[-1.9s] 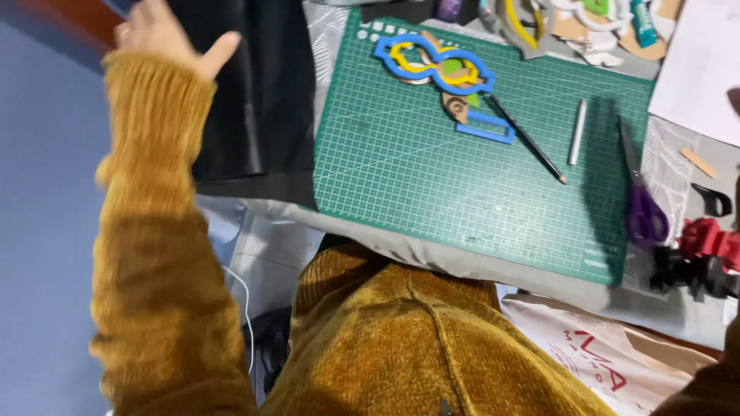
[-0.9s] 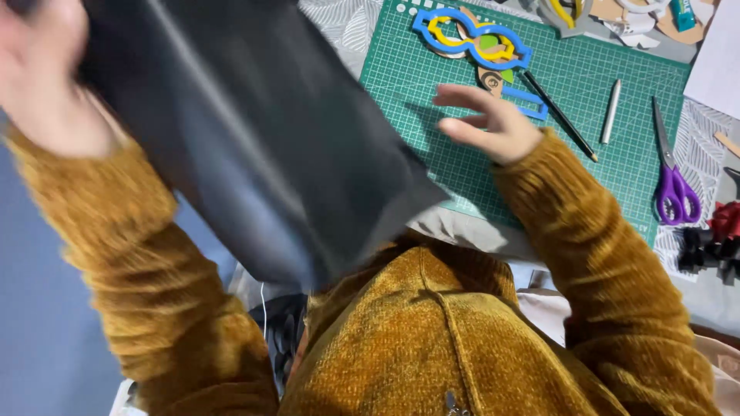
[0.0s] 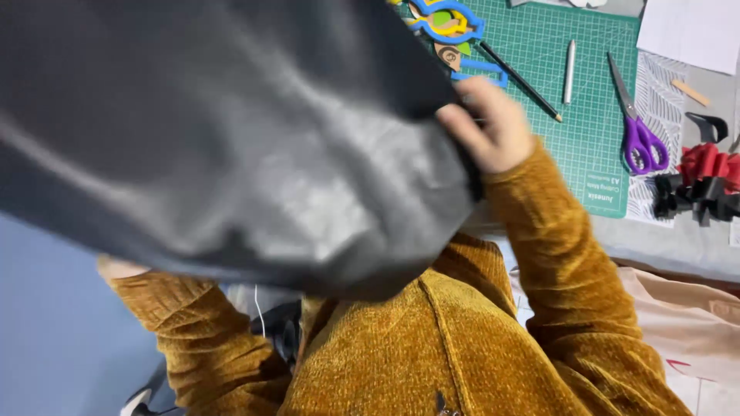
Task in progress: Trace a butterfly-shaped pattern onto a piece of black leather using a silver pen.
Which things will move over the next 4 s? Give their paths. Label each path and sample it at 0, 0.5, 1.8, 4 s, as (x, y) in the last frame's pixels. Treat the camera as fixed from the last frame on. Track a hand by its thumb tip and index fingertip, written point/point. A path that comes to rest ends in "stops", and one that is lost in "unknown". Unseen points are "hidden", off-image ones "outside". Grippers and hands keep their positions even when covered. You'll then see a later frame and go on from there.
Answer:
large black leather sheet: (249, 150) (300, 246) (360, 295) (404, 278)
left hand: (217, 196)/(214, 165) (212, 220)/(220, 205) (334, 347)/(347, 360) (237, 52)/(191, 27)
right hand: (437, 114)/(443, 91) (467, 284)/(465, 282) (391, 293)/(376, 241) (530, 203)/(519, 176)

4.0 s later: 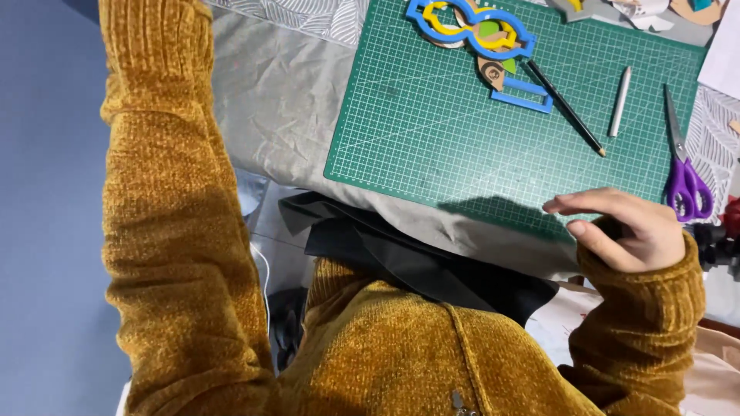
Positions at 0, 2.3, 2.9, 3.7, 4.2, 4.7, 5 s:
irregular black leather scrap: hidden (678, 240) (653, 265) (499, 194) (508, 197) (530, 215) (532, 214)
left hand: (279, 21)/outside (507, 257)/(517, 242) (535, 208)/(545, 277) (409, 144)/(411, 110) (427, 137)/(409, 123) (450, 212)/(440, 206) (449, 207)/(434, 204)
right hand: (568, 229)/(562, 200) outside (697, 263)/outside (567, 262)/(574, 232) (533, 221)/(558, 177) (530, 196)/(538, 192) (530, 198)/(536, 196)

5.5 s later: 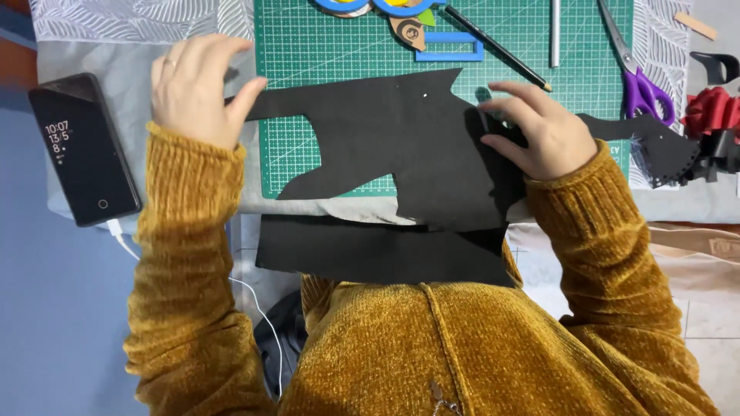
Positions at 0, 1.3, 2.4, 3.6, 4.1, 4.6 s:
irregular black leather scrap: (422, 144) (439, 147) (443, 149) (448, 174) stops
cardboard butterfly template: (401, 25) (401, 25) hidden (428, 132) (429, 126) (426, 124)
blue bow-shaped cutter: (376, 3) outside (382, 3) stops
left hand: (263, 83)/(252, 49) (377, 177)/(388, 133) (381, 174)/(389, 129) (401, 159)/(384, 136) stops
right hand: (492, 136)/(488, 105) outside unknown

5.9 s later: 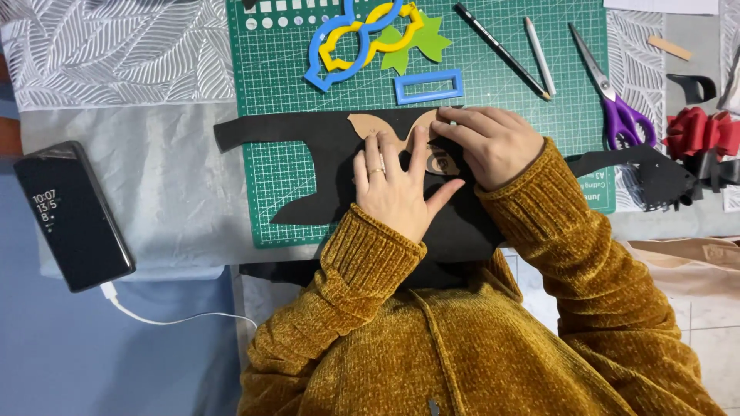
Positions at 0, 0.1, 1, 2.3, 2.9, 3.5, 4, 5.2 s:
cardboard butterfly template: (402, 143) (402, 144) (403, 148) (400, 144) (400, 146) (402, 146) (397, 148) (384, 142)
silver pen: (540, 55) (540, 55) (519, 46) (480, 73) (474, 87) (466, 90) (430, 105) (417, 123)
left hand: (468, 183)/(421, 126) (467, 179)/(422, 125) (457, 169)/(423, 125) (455, 168)/(424, 122) (456, 166)/(424, 124) (455, 167)/(423, 125) (455, 169)/(421, 133) (452, 173)/(417, 143)
right hand: (456, 136)/(435, 122) (456, 136)/(435, 123) (521, 51)/(535, 41) (456, 90)/(476, 75) (451, 98)/(470, 85) (444, 101)/(461, 88) (418, 116)/(427, 109) (408, 138)/(417, 130)

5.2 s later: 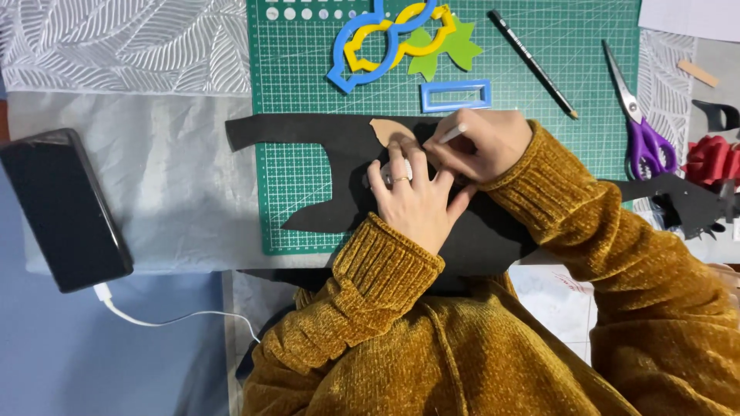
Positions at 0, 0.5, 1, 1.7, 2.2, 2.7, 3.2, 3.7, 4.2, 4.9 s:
cardboard butterfly template: (405, 148) (409, 148) (400, 142) (396, 136) (394, 134) (394, 138) (395, 144) stops
silver pen: (451, 134) (456, 127) (432, 114) (407, 98) (403, 98) (389, 99) (393, 98) (394, 98) (388, 109) (390, 107)
left hand: (472, 185)/(441, 152) (473, 182)/(443, 151) (472, 184)/(444, 152) (476, 185)/(446, 147) (476, 184)/(445, 150) (476, 187)/(441, 168) stops
right hand: (435, 147)/(445, 139) (437, 140)/(445, 131) (414, 125)/(425, 117) (391, 109)/(403, 101) (381, 110)/(395, 100) (369, 111)/(382, 101) (371, 109)/(387, 102) (369, 111)/(388, 101) (367, 118)/(380, 110) (371, 127)/(382, 114)

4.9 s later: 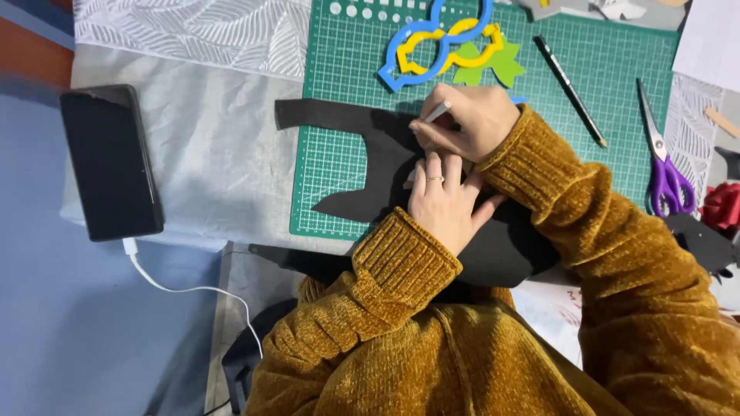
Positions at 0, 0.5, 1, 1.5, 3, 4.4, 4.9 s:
cardboard butterfly template: (428, 150) (429, 150) (460, 154) (464, 152) (449, 152) stops
silver pen: (436, 112) (439, 117) (531, 157) (509, 159) (469, 146) (484, 141) (466, 137)
left hand: (505, 195)/(473, 175) (497, 192)/(476, 153) (501, 191)/(480, 143) (438, 155)/(449, 112) (436, 172)/(442, 136) (441, 167)/(443, 130) (443, 171)/(437, 133)
right hand: (416, 128)/(428, 117) (418, 133)/(437, 122) (498, 147)/(505, 127) (488, 163)/(492, 131) (444, 142)/(467, 142) (453, 146)/(477, 138) (438, 149)/(460, 136)

